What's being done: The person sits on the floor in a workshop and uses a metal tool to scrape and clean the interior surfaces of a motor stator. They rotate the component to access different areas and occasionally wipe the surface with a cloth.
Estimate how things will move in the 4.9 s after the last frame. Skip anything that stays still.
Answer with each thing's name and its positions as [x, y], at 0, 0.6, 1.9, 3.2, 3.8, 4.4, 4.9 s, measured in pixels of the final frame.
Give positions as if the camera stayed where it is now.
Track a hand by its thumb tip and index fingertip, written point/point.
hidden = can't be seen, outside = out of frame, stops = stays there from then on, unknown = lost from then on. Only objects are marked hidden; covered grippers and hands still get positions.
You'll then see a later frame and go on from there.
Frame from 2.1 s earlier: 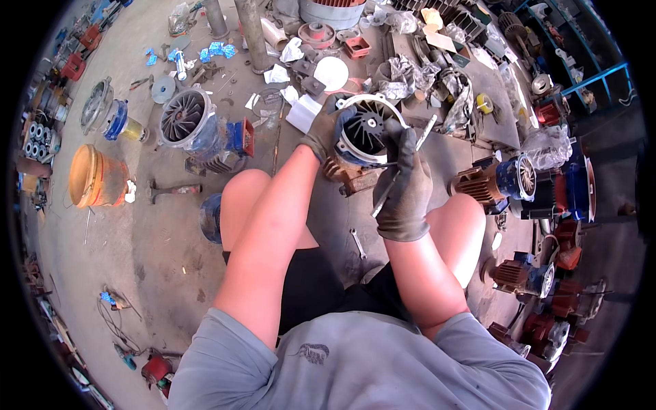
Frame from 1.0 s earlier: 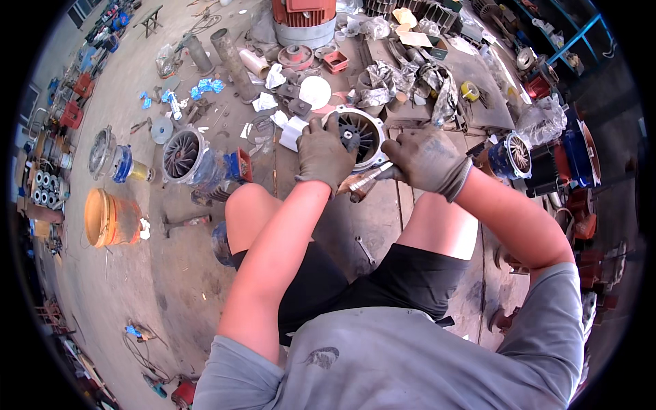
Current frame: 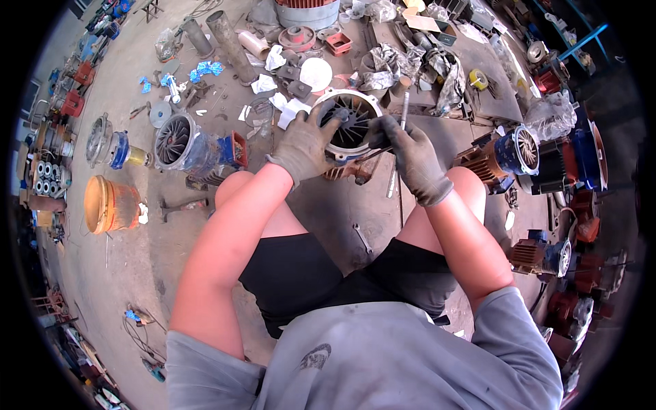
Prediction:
metal T-handle wrench: [392, 148] [410, 157] [445, 156] [409, 198] stops
small steel spanner: [363, 239] [363, 239] [363, 239] [365, 232] [401, 135] [387, 144] [385, 145]
left hand: [337, 164]/[340, 117] [338, 156]/[329, 110] [343, 157]/[337, 106] [344, 160]/[341, 103] [346, 165]/[333, 106] stops
right hand: [387, 120]/[375, 124] [407, 136]/[391, 126] [449, 126]/[435, 113] [366, 241]/[371, 239] [399, 135]/[402, 143] [378, 148]/[384, 153] [377, 147]/[383, 146]

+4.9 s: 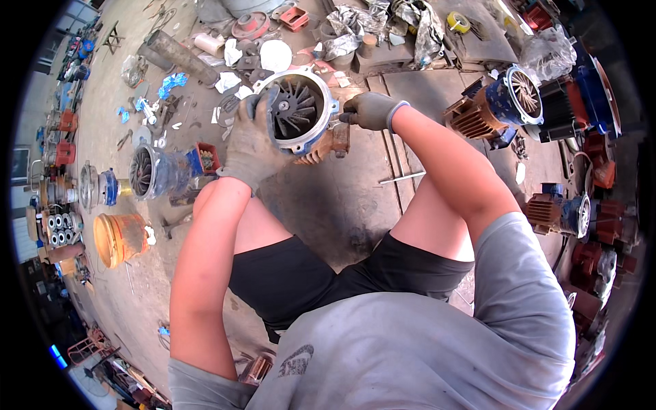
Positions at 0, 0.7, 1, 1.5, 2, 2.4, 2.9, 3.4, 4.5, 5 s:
small steel spanner: [341, 118] [345, 112] [347, 110] [349, 110] [344, 120] [340, 148] [347, 117] [349, 140] [374, 121] [372, 114]
left hand: [294, 151]/[270, 89] [300, 145]/[275, 87] [301, 144]/[276, 88] [303, 147]/[272, 90] [295, 147]/[272, 89] [301, 147]/[268, 94] [299, 145]/[274, 89] [296, 148]/[269, 92] [299, 191]/[277, 150] unknown
right hand: [341, 119]/[350, 116] [342, 117]/[354, 116] [343, 115]/[354, 112] [344, 116]/[357, 117] [341, 120]/[359, 128] [344, 138]/[352, 148] [344, 117]/[357, 117] [348, 132]/[357, 133] [362, 121]/[362, 139] [364, 117]/[361, 134]

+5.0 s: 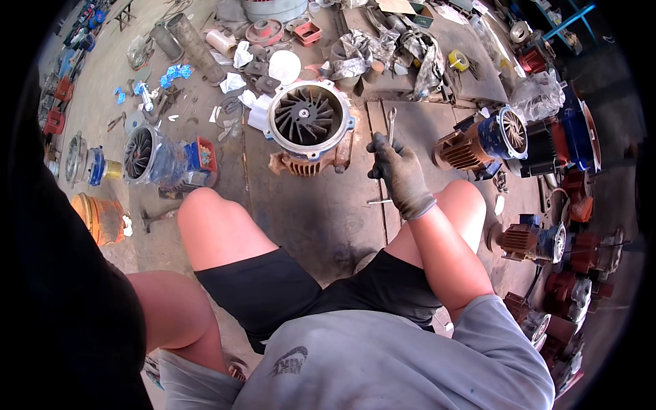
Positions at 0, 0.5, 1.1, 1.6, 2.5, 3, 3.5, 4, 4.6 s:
small steel spanner: [391, 133] [381, 131] [409, 164] [429, 156] [440, 126] hidden hidden hidden hidden
right hand: [377, 136]/[370, 152] [369, 135]/[362, 152] [391, 149]/[377, 167] [414, 135]/[395, 159] [433, 110]/[412, 136] [462, 126]/[480, 108] [454, 120]/[468, 98] [444, 114]/[458, 89] [447, 116]/[457, 91]

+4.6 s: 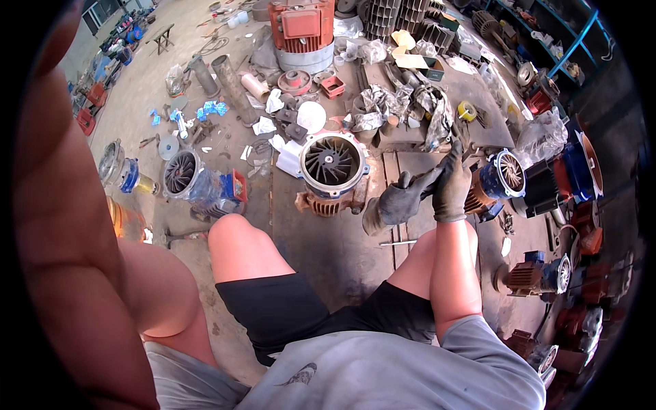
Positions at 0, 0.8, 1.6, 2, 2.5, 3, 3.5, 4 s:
small steel spanner: hidden [433, 178] [369, 240] hidden hidden hidden hidden hidden
left hand: [68, 205]/[49, 136] [340, 252]/[350, 242] [351, 234]/[356, 233] [369, 248]/[353, 229] [368, 230]/[355, 222] [380, 220]/[375, 216] [388, 236]/[386, 233] [396, 216]/[384, 196]
right hand: [447, 164]/[454, 141] [427, 169]/[415, 190] [364, 240]/[362, 261] [382, 231]/[369, 233] [375, 217]/[362, 225] [396, 213]/[395, 218] [410, 209]/[405, 218] [395, 230]/[401, 238]

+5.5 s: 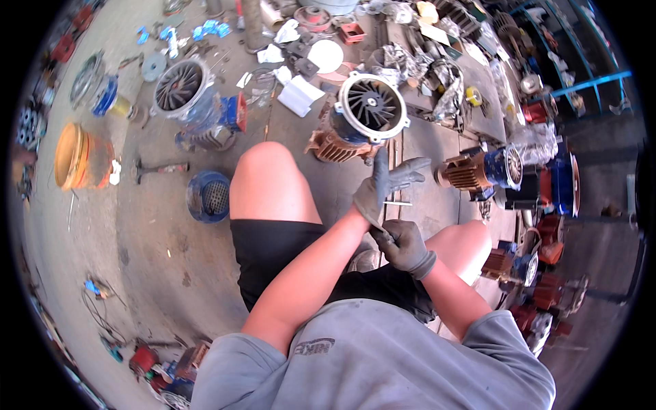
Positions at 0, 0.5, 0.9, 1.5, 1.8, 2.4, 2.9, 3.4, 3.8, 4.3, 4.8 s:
rusty motor with blue impeller housing: [362, 117] [362, 117] [362, 117] [362, 117] [367, 117] [371, 119] [368, 117] [373, 107] [370, 114] stops
small steel spanner: hidden [353, 259] [342, 244] [385, 149] [378, 133] [375, 141] [378, 142] [365, 157] [370, 153] [367, 159] [368, 153]
left hand: [403, 177]/[415, 161] [393, 168]/[423, 169] [332, 98]/[381, 93] [408, 122]/[407, 63] [344, 140]/[368, 85] [345, 137]/[381, 88] [344, 137]/[377, 87] [390, 138]/[359, 90] [354, 140]/[371, 79] [363, 145]/[365, 83] [364, 143]/[358, 80]
right hand: [376, 237]/[380, 241] [353, 262]/[352, 262] [342, 249]/[341, 256] [389, 156]/[386, 160] [380, 136]/[379, 139] [377, 140]/[378, 144] [384, 145]/[383, 148] [369, 162]/[366, 160] [377, 155]/[370, 158] [371, 160]/[364, 166] [371, 153]/[370, 164]

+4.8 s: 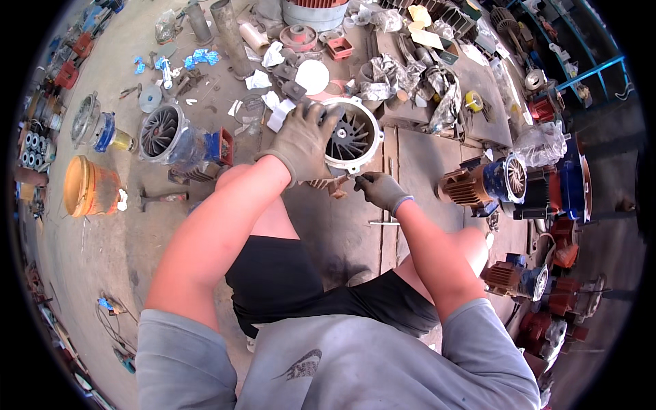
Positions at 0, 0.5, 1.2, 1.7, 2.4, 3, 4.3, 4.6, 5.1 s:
small steel spanner: [356, 178] [346, 186] [352, 182] [353, 181] [340, 183] [335, 190] [346, 181] stops
left hand: [341, 174]/[330, 107] [340, 176]/[328, 113] [337, 175]/[323, 115] [341, 171]/[326, 116] [330, 178]/[311, 124] [294, 180]/[324, 116] [327, 185]/[342, 116] [320, 182]/[336, 116] [317, 178]/[332, 118]
right hand: [358, 179]/[358, 189] [344, 189]/[335, 191] [356, 183]/[351, 186] [355, 186]/[352, 188] [342, 185]/[341, 187] [337, 196]/[335, 196] [347, 186]/[342, 193] [341, 188]/[334, 189] [350, 182]/[344, 192]

